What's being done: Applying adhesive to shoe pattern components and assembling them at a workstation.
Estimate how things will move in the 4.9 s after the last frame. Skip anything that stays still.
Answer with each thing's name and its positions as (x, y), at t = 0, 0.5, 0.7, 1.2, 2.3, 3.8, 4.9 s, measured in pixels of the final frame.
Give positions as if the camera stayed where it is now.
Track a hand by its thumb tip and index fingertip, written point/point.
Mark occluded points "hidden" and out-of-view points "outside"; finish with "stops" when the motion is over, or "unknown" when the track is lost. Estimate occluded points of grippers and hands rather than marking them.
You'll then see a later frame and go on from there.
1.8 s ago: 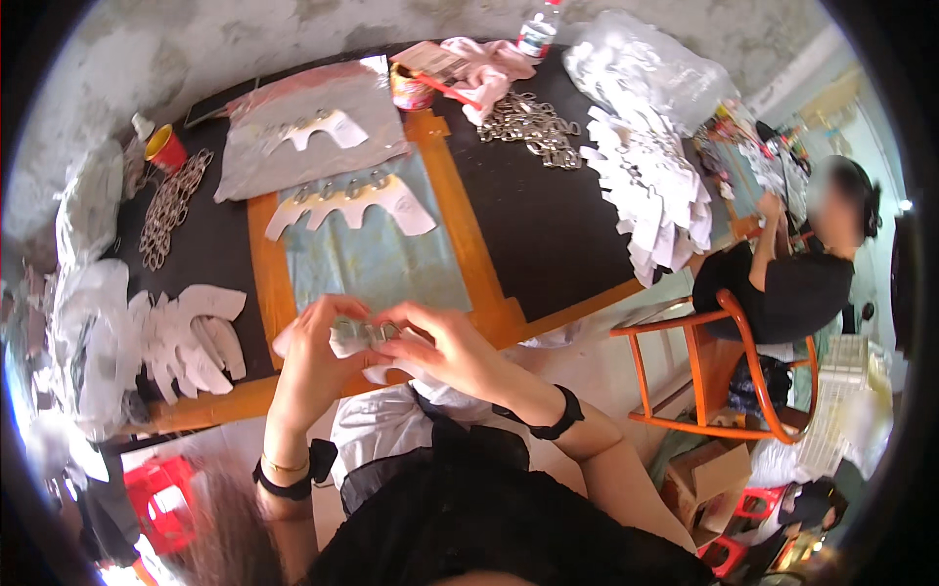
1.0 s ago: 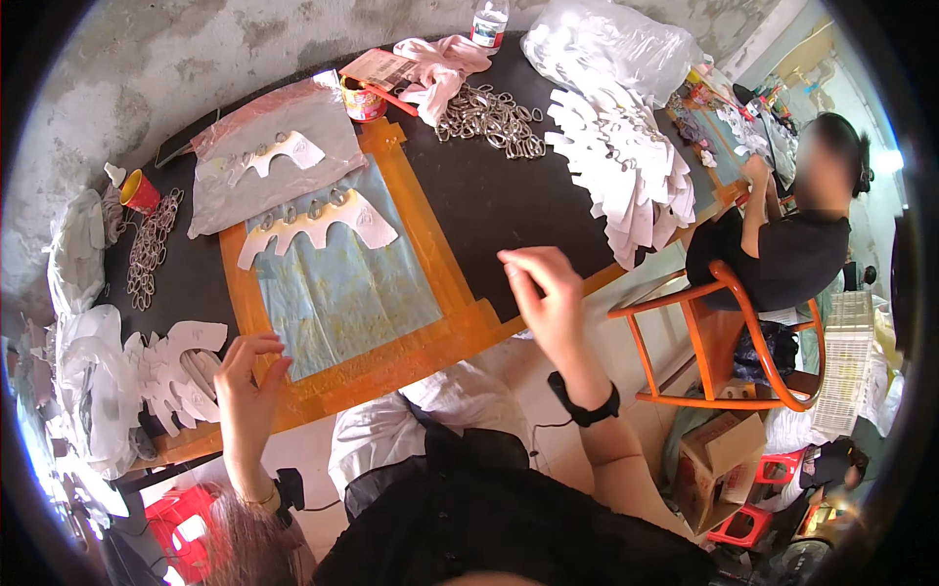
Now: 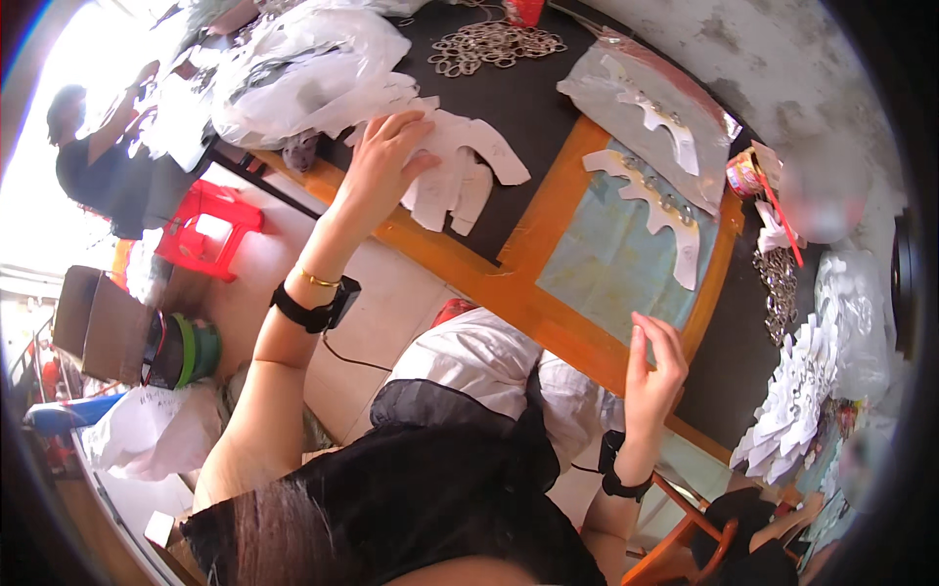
white shoe piece with metal rings: (654, 111) (654, 111) (654, 116) (660, 112) (578, 382) (582, 373) (587, 362)
left hand: (426, 156)/(423, 126) (582, 126)/(585, 106) (604, 89)/(594, 66) (647, 67)/(649, 71) (554, 370)/(565, 384) (556, 347)/(568, 360) (574, 328)/(589, 336)
right hand: (641, 332)/(641, 320) (696, 265)/(695, 249) (700, 228)/(706, 214) (694, 249)/(678, 234) (564, 437)/(557, 440) (610, 379)/(593, 379) (600, 354)/(608, 348)

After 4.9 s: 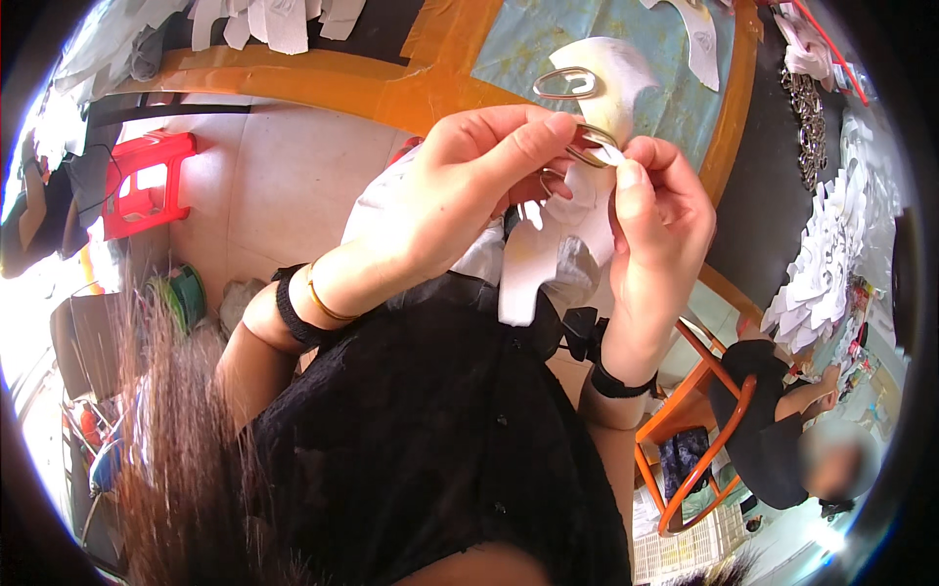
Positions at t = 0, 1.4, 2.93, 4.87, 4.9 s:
white shoe piece with metal rings: (584, 183) (575, 176) (566, 178) (578, 180) (579, 181)
left hand: (554, 126)/(581, 141) (563, 112)/(563, 142) (570, 148)/(569, 142) (567, 177)/(562, 167) (567, 177)/(561, 167)
right hand: (605, 169)/(616, 159) (621, 159)/(638, 125) (606, 152)/(621, 138) (593, 172)/(614, 167) (593, 175)/(616, 165)

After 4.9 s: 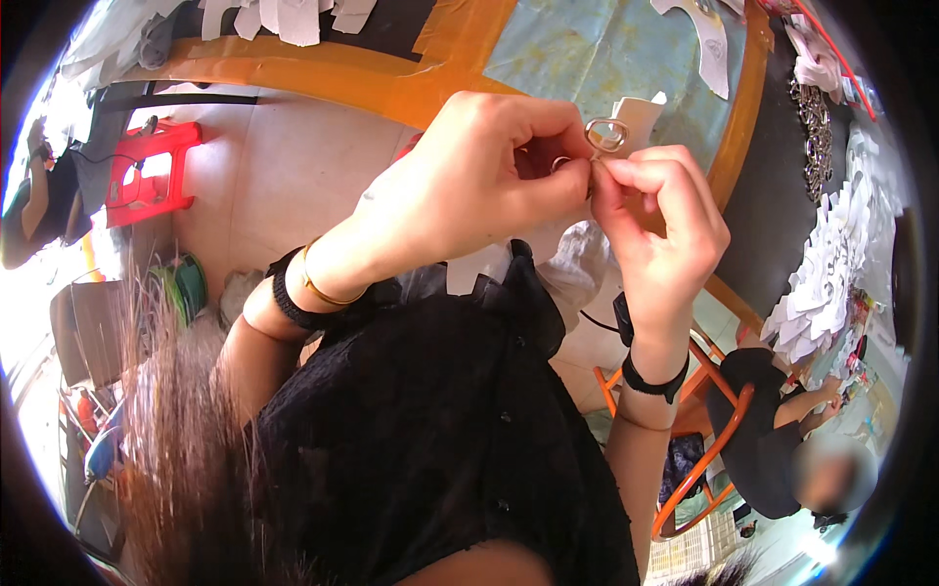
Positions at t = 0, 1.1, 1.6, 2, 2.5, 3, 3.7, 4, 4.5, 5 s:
white shoe piece with metal rings: (587, 183) (542, 248) (598, 245) (562, 281) (631, 113) (626, 113) (602, 89) (609, 95) (618, 111) (608, 100)
left hand: (574, 178)/(569, 168) (565, 211)/(561, 197) (577, 227)/(582, 206) (577, 257)/(562, 237) (602, 114)/(604, 105) (591, 121)/(592, 130) (590, 111)/(593, 115) (590, 117)/(581, 125) (618, 132)/(606, 116) (604, 121)/(592, 99)
right hand: (601, 177)/(624, 169) (610, 217)/(628, 208) (617, 233)/(645, 215) (652, 248)/(647, 158) (639, 154)/(664, 147) (625, 142)/(644, 139) (610, 138)/(638, 133) (608, 139)/(628, 131) (634, 140)/(632, 143) (608, 140)/(618, 138)

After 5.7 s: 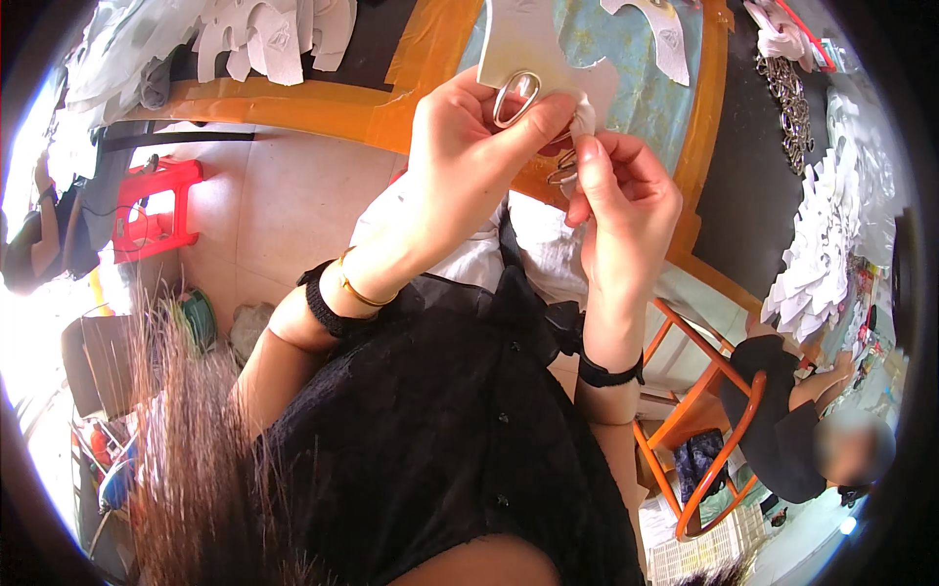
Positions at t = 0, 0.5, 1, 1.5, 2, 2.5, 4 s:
white shoe piece with metal rings: (569, 103) (570, 106) (601, 147) (601, 136) (583, 149) (566, 115) (590, 145)
left hand: (569, 112)/(564, 99) (570, 130)/(565, 99) (562, 133)/(583, 156) (553, 116)/(576, 134) (544, 124)/(556, 122) (543, 106)/(545, 102) (556, 131)/(558, 126)
right hand: (582, 141)/(581, 146) (581, 149)/(608, 133) (574, 178)/(582, 175) (576, 171)/(593, 173) (575, 161)/(595, 164) (591, 157)/(652, 116) (587, 149)/(589, 131)

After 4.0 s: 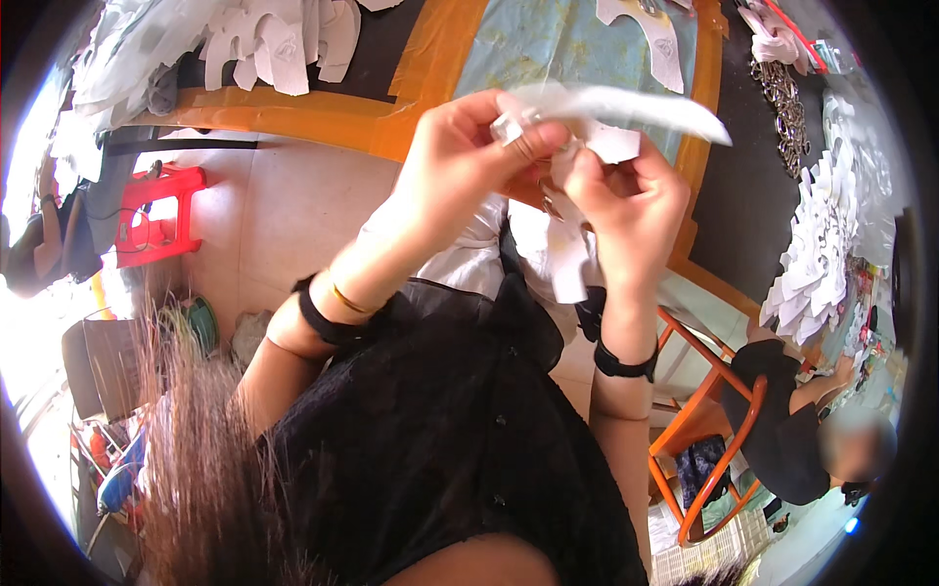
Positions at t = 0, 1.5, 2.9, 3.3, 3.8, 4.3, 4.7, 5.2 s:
white shoe piece with metal rings: (587, 154) (581, 155) (584, 186) (593, 163) (601, 175) (605, 174) (596, 181) (581, 154)
left hand: (554, 140)/(555, 136) (572, 157)/(563, 135) (578, 135)/(578, 137) (563, 161)/(550, 149) (555, 176)/(544, 153) (561, 167)/(535, 157) (585, 172)/(590, 168) (562, 135)/(560, 132)
right hand: (583, 158)/(585, 140) (576, 173)/(602, 169) (638, 163)/(639, 141) (573, 172)/(584, 171) (593, 160)/(599, 146) (583, 155)/(594, 149) (640, 148)/(592, 132) (621, 148)/(596, 140)

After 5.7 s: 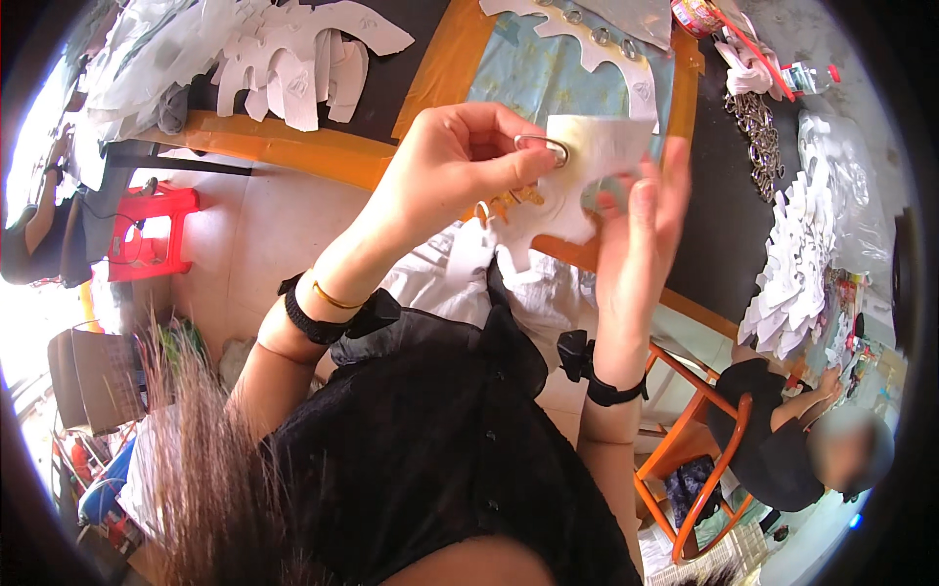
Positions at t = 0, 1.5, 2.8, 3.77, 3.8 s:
white shoe piece with metal rings: (558, 198) (590, 209) (549, 186) stops
red glue brush: (753, 53) (753, 53) (783, 56) (791, 63) (790, 64)
left hand: (546, 158)/(543, 153) (555, 159)/(555, 173) (524, 138)/(525, 156) (533, 154)/(525, 155) (534, 154)/(526, 157)
right hand: (639, 184)/(667, 143) (580, 202)/(597, 157) (740, 125)/(762, 105) (789, 80)/(774, 79) (789, 81)/(774, 80)

